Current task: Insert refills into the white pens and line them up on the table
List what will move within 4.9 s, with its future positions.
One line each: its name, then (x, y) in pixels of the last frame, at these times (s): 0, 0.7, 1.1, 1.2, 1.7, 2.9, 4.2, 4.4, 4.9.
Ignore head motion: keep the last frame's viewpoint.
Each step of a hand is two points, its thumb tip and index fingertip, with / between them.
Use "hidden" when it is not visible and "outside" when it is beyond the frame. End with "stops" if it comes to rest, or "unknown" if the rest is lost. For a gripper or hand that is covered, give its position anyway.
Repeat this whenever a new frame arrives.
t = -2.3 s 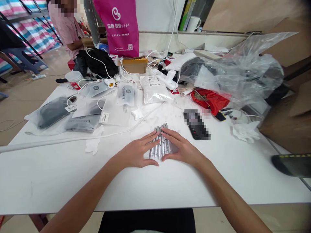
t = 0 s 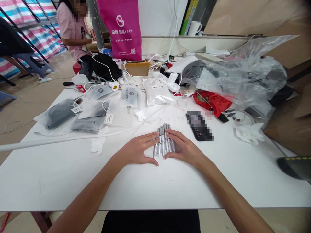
white pen barrel: (155, 150) (155, 149) (156, 148) (155, 149) (156, 150) (158, 148) (156, 138) (157, 135) (159, 133)
grey pen grip with refill: (158, 132) (158, 132) (158, 133) (158, 132) (158, 132) (157, 130) (150, 126) (147, 130) (149, 130)
left hand: (158, 168)/(161, 140) (159, 166)/(161, 139) (159, 162)/(160, 140) (159, 166)/(161, 140) (162, 165)/(163, 145) (165, 158)/(163, 142) (154, 134)/(154, 135) (154, 135)/(155, 133) (149, 132)/(146, 129)
right hand: (166, 156)/(165, 133) (166, 154)/(166, 128) (172, 144)/(172, 127) (169, 152)/(168, 130) (169, 157)/(164, 138) (170, 152)/(169, 137) (155, 143)/(158, 138) (159, 139)/(155, 134) (162, 136)/(159, 135)

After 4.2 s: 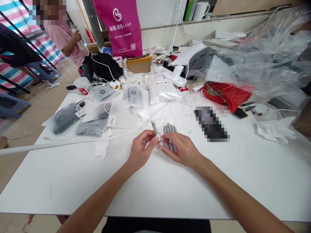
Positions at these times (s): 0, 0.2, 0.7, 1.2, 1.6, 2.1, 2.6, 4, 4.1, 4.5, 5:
white pen barrel: (161, 140) (162, 137) (165, 135) (169, 138) (169, 138) (168, 138) (165, 137) (175, 127) (175, 127) (174, 129) (176, 131)
grey pen grip with refill: (155, 127) (151, 132) (154, 132) (159, 137) (157, 136) (156, 136) (156, 137) (148, 132) (148, 131) (147, 132) (149, 139)
left hand: (159, 137)/(158, 137) (159, 138)/(159, 136) (152, 135)/(150, 131) (155, 136)/(157, 135) (153, 136)/(152, 139) (160, 140)/(159, 133) (156, 137)/(157, 140) (151, 132)/(153, 130) (151, 132)/(153, 131) (150, 132)/(152, 131) (155, 135)/(158, 133)
right hand: (161, 147)/(163, 141) (165, 142)/(160, 136) (168, 139)/(165, 137) (167, 139)/(172, 142) (166, 140)/(173, 144) (167, 140)/(171, 142) (166, 139)/(164, 137) (176, 130)/(171, 129) (176, 130)/(171, 129) (175, 130)/(171, 130) (176, 132)/(168, 132)

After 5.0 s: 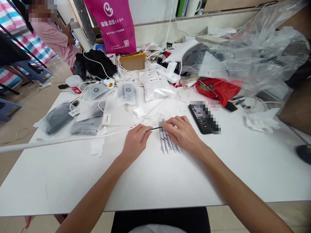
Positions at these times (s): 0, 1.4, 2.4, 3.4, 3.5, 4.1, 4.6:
white pen barrel: (170, 126) (160, 132) (165, 126) (165, 128) (166, 128) (166, 127) (173, 124)
grey pen grip with refill: (144, 135) (153, 133) hidden hidden hidden hidden hidden
left hand: (151, 131)/(153, 129) (151, 134)/(156, 132) (151, 135)/(159, 127) (161, 136)/(161, 144) (162, 136)/(161, 144) (162, 137)/(163, 143) (162, 138)/(166, 139)
right hand: (170, 127)/(163, 128) (160, 134)/(157, 132) (162, 128)/(165, 124) (165, 130)/(166, 119) (164, 131)/(166, 118) (167, 131)/(168, 112) (172, 130)/(178, 111)

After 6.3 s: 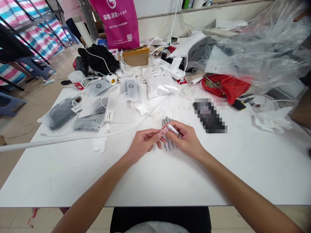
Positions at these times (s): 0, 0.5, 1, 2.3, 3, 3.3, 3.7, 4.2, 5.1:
white pen barrel: (173, 129) (173, 130) (170, 134) (171, 131) (171, 129) (168, 131) (165, 131) (165, 131) (168, 130)
grey pen grip with refill: (153, 140) (148, 145) (147, 143) (147, 144) (150, 134) (149, 135) (147, 135) (143, 132) (146, 133)
left hand: (163, 134)/(167, 132) (160, 130)/(163, 127) (159, 130)/(162, 129) (163, 134)/(163, 129) (164, 135)/(162, 127) (163, 136)/(161, 126) (163, 134)/(161, 128) (157, 128)/(154, 126) (159, 130)/(158, 129)
right hand: (162, 131)/(163, 133) (163, 131)/(163, 132) (165, 135)/(161, 134) (160, 135)/(168, 141) (161, 132)/(167, 139) (160, 132)/(169, 140) (160, 132)/(169, 140) (160, 131)/(161, 140) (161, 129)/(163, 137)

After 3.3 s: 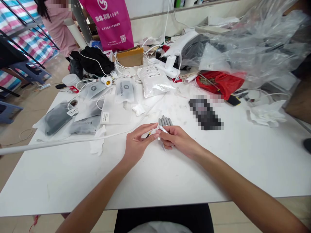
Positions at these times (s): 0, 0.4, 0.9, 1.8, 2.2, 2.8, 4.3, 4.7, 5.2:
white pen barrel: (164, 130) (161, 130) (161, 131) (164, 129) (163, 130) (169, 129) (170, 131) (172, 122) (168, 133)
grey pen grip with refill: (146, 135) (144, 135) (140, 132) (142, 134) (141, 134) (144, 137) (141, 149) stops
left hand: (159, 135)/(157, 125) (159, 134)/(157, 128) (153, 128)/(151, 126) (155, 130)/(154, 129) (155, 130)/(153, 129) (161, 136)/(159, 135) (154, 127)/(151, 133) (148, 122)/(146, 130) (152, 125)/(147, 130)
right hand: (156, 132)/(166, 139) (156, 132)/(165, 139) (156, 131)/(158, 139) (156, 129)/(159, 137) (155, 130)/(161, 138) (156, 130)/(167, 132) (161, 132)/(160, 134) (170, 123)/(170, 124) (161, 131)/(157, 129)

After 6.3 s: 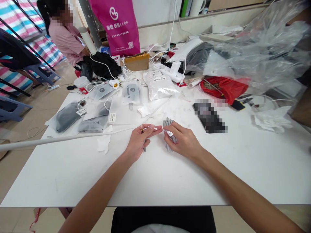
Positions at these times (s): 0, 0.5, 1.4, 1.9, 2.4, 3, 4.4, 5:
white pen barrel: (168, 132) (171, 135) (163, 127) (164, 126) (161, 130) (164, 129) (164, 126) (161, 130)
grey pen grip with refill: (144, 148) (146, 148) (143, 133) (145, 133) (142, 132) (145, 135) (151, 129) hidden
left hand: (155, 125)/(153, 129) (158, 126)/(159, 130) (159, 129)/(158, 127) (159, 131)/(157, 128) (158, 130)/(152, 129) (156, 127)/(158, 124) (154, 133)/(163, 124) (158, 132)/(158, 131)
right hand: (167, 133)/(163, 131) (165, 136)/(162, 133) (167, 128)/(166, 127) (168, 127)/(165, 125) (163, 134)/(161, 132) (165, 132)/(161, 133) (171, 127)/(162, 124) (167, 131)/(160, 127)

